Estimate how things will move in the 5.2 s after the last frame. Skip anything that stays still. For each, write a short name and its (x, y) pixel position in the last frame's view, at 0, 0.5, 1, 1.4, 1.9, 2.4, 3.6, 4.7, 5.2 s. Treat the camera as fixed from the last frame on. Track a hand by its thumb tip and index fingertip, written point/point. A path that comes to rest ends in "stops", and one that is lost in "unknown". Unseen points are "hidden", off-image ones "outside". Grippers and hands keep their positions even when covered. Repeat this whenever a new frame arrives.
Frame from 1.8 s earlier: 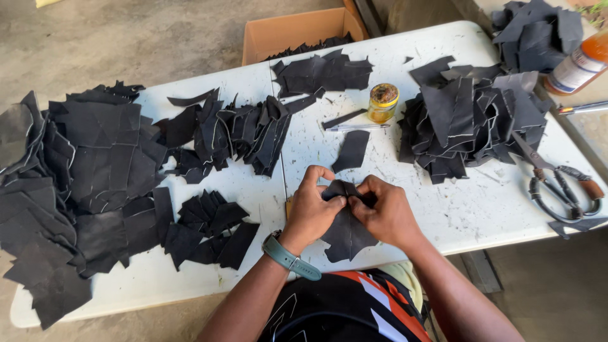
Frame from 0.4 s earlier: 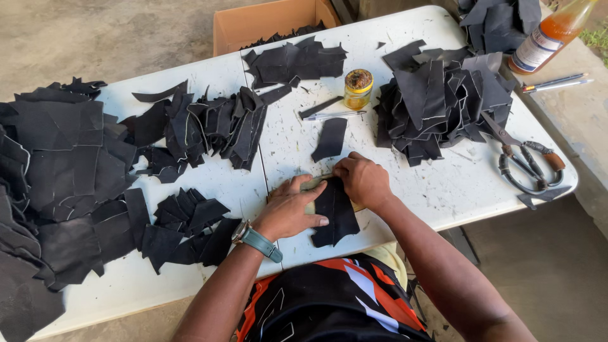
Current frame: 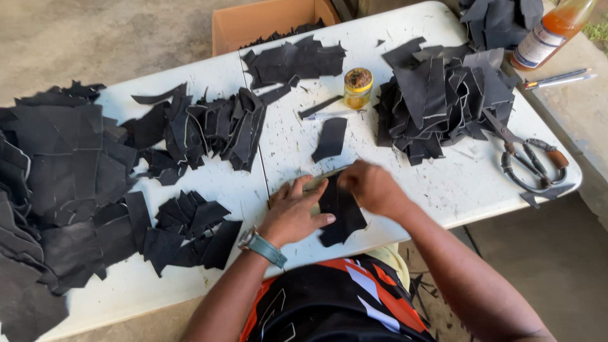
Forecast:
black seamed leather panel: (340, 211) (341, 208) (339, 211) (339, 212) (339, 212) (339, 212) (330, 191) stops
left hand: (332, 223)/(324, 184) (334, 220)/(325, 183) (333, 222)/(324, 184) (333, 222)/(326, 185) (335, 223)/(326, 186) (334, 222)/(325, 184) (323, 213)/(318, 184) stops
right hand: (345, 183)/(345, 183) (342, 189)/(342, 190) (342, 194)/(340, 195) (342, 193)/(341, 195) (343, 190)/(343, 193) (343, 191)/(342, 193) (329, 183)/(330, 184) (334, 202)/(334, 204) (334, 202)/(335, 203)

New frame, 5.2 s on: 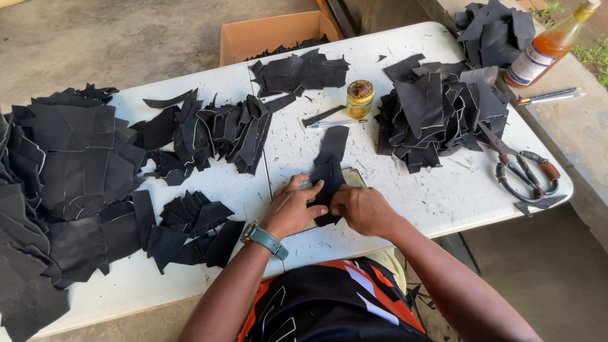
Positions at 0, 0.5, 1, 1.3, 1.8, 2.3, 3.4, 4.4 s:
black seamed leather panel: (328, 192) (327, 193) (332, 193) (328, 192) (326, 188) (326, 192) (448, 77) (429, 100)
left hand: (326, 213)/(321, 185) (327, 213)/(321, 185) (327, 212)/(321, 184) (325, 213)/(321, 185) (326, 213)/(320, 185) (327, 215)/(322, 187) (363, 202)/(353, 174) (187, 206)/(180, 193)
right hand: (335, 205)/(335, 206) (337, 205)/(338, 206) (352, 231)/(347, 227) (331, 205)/(331, 181) (331, 200)/(335, 177) (333, 211)/(336, 186) (443, 105)/(472, 76) (302, 206)/(292, 187)

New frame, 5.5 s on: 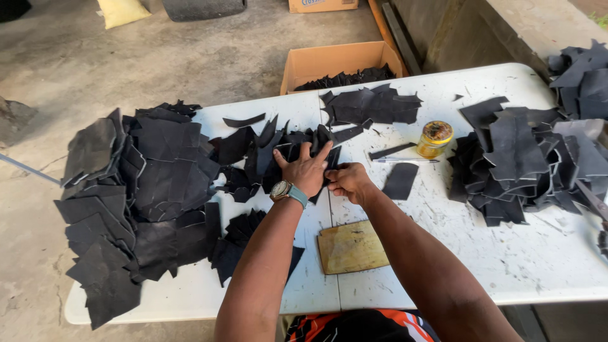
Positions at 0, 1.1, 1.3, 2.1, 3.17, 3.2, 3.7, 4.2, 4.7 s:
pointed black leather piece: hidden hidden hidden (341, 221) (323, 254) (323, 256) (324, 256) (326, 241) (333, 239)
notched black leather piece: hidden (331, 162) (318, 165) (317, 182) (317, 182) (317, 182) (353, 198) (388, 214) (409, 214)
curved black leather piece: (332, 163) (367, 178) (376, 198) (468, 197) (427, 245) (430, 249) (363, 164) (364, 170) (364, 170)
left hand: (323, 163)/(330, 144) (318, 150)/(317, 148) (318, 146)/(313, 143) (318, 221)/(320, 218) (322, 248)/(307, 219) (321, 243)/(304, 213) (325, 214)/(323, 216) (337, 240)/(314, 217) (335, 229)/(332, 213)
right hand: (325, 171)/(327, 176) (369, 189)/(374, 188) (385, 208)/(392, 206) (469, 207)/(477, 208) (445, 250)/(448, 235) (444, 249)/(448, 238) (367, 198)/(369, 178) (379, 228)/(378, 208) (413, 222)/(405, 209)

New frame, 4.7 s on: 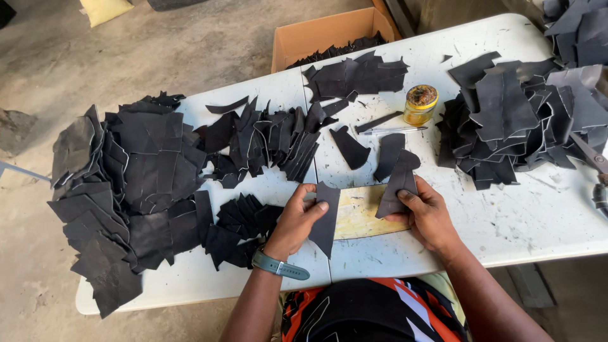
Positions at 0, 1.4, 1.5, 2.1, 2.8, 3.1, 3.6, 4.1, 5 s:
notched black leather piece: (399, 186) (353, 219) (351, 220) (346, 222) (346, 224) stops
left hand: (325, 207)/(322, 192) (325, 221)/(326, 202) (324, 222)/(325, 201) (322, 221)/(313, 191) (321, 222)/(312, 191) (321, 222)/(312, 190) (323, 222)/(311, 187) (295, 198)/(310, 188) (320, 220)/(324, 205)
right hand: (403, 193)/(395, 182) (366, 223)/(362, 214) (362, 223)/(362, 217) (362, 226)/(360, 218) (361, 228)/(358, 218) (363, 231)/(360, 222) (361, 232)/(359, 225) (374, 234)/(371, 212) (375, 238)/(374, 226)

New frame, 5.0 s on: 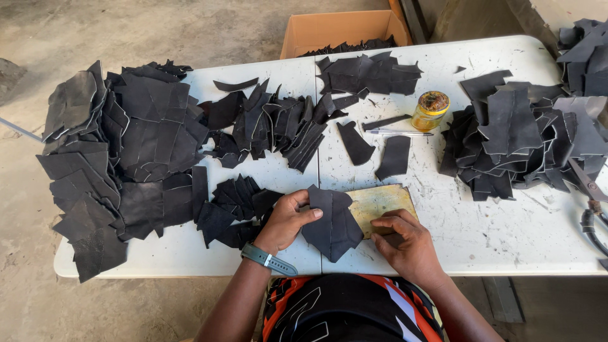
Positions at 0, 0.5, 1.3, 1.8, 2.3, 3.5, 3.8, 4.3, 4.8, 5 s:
yellowish rectangular board: (369, 211) (369, 211) (352, 205) (384, 206) (388, 208) (347, 214) (330, 214) (365, 218) (356, 207) (355, 222)
pointed black leather piece: (320, 221) (325, 224) (408, 185) (416, 180) (416, 180) (413, 189) (334, 210) (317, 209) (343, 241) (332, 184)
notched black leather piece: (346, 223) (348, 226) (427, 200) (445, 214) (447, 215) (443, 195) (361, 212) (342, 210) (352, 243) (351, 186)
left hand: (321, 213)/(326, 199) (326, 214)/(327, 199) (302, 191)/(303, 182) (344, 187)/(346, 181) (347, 187)/(349, 182) (311, 200)/(316, 196) (306, 192)/(325, 190) (314, 199)/(321, 192) (290, 193)/(330, 185) (313, 211)/(325, 196)
right hand: (374, 238)/(375, 226) (358, 240)/(367, 231) (440, 209)/(436, 192) (459, 211)/(448, 198) (456, 212)/(449, 199) (462, 210)/(461, 184) (375, 218)/(367, 195) (395, 213)/(408, 200) (406, 199)/(414, 192) (414, 184)/(403, 182)

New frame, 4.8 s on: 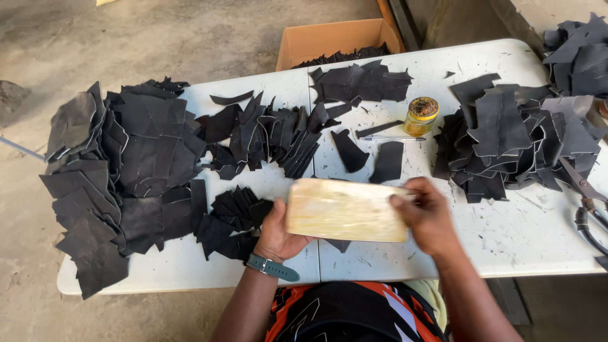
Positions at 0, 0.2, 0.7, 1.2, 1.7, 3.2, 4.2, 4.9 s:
yellowish rectangular board: (348, 211) (346, 225) (329, 215) (321, 211) (294, 193) (441, 194) (316, 202) (327, 217)
pointed black leather piece: (333, 243) (322, 189) (342, 183) (347, 180) (352, 206) (324, 207) (334, 238) (352, 191)
notched black leather piece: (343, 245) (341, 190) (365, 188) (381, 219) (378, 211) (348, 208) (348, 242) (371, 245)
left hand: (280, 199)/(319, 190) (304, 216)/(316, 201) (284, 198)/(295, 191) (278, 200)/(288, 190) (248, 197)/(258, 187) (326, 216)/(330, 191) (279, 190)/(327, 187) (291, 215)/(300, 208)
right hand: (395, 200)/(402, 194) (399, 186)/(389, 184) (407, 182)/(361, 204) (410, 181)/(360, 200) (405, 183)/(366, 193) (481, 204)/(478, 188) (363, 215)/(366, 208) (368, 217)/(360, 200)

